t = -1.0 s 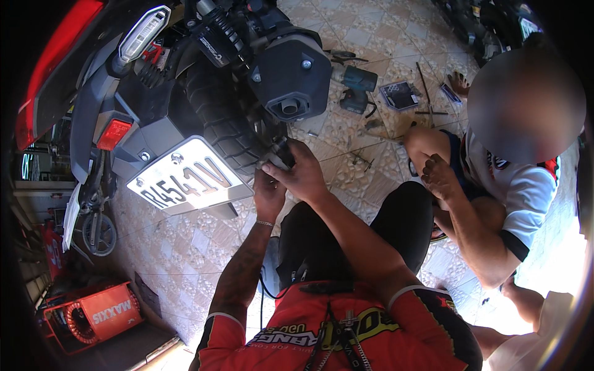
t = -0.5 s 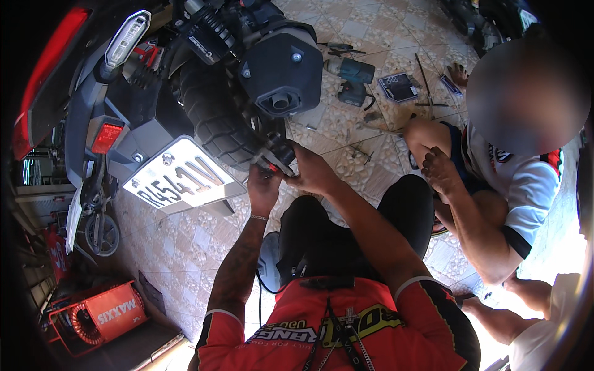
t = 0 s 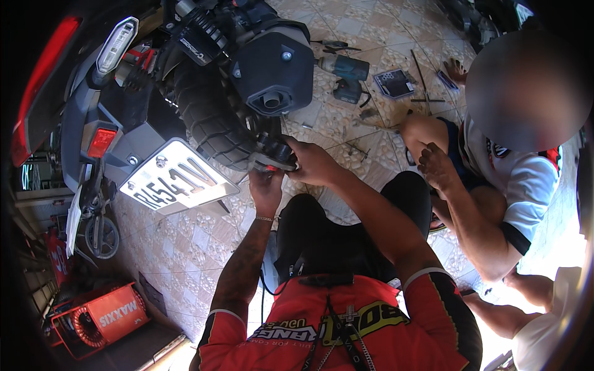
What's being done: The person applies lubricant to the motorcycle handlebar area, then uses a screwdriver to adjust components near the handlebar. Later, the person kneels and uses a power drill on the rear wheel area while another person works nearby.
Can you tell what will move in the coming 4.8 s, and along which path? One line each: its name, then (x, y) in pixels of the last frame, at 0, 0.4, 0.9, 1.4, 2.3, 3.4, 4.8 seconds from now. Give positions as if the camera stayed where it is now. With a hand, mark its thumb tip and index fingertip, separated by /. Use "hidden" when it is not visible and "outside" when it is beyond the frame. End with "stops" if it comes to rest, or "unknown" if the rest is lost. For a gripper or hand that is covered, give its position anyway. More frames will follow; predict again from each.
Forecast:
black metal brake caliper: (276, 154) (276, 153) (271, 150) (280, 149) (291, 147) (298, 133) (290, 136)
left hand: (280, 170)/(266, 159) (280, 168)/(265, 157) (274, 167)/(264, 155) (282, 169)/(266, 155) (294, 168)/(277, 152) (288, 169)/(268, 153) (287, 175)/(266, 158)
right hand: (291, 175)/(284, 136) (286, 180)/(285, 155) (289, 178)/(288, 151) (289, 172)/(287, 134) (296, 167)/(295, 135) (302, 142)/(299, 129) (291, 150)/(295, 133)

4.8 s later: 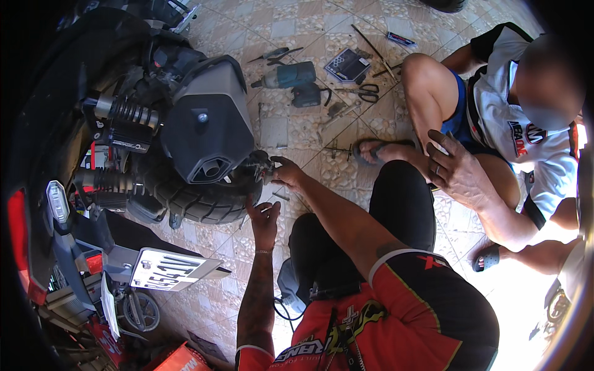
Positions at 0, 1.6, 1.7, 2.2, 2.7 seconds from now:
left hand: (278, 206)/(252, 196) (282, 264)/(255, 250) (279, 286)/(253, 270) outside/(242, 350) outside
right hand: (274, 177)/(272, 157) (325, 268)/(326, 254) (331, 275)/(332, 261) (466, 344)/(468, 338) (440, 358)/(446, 344)

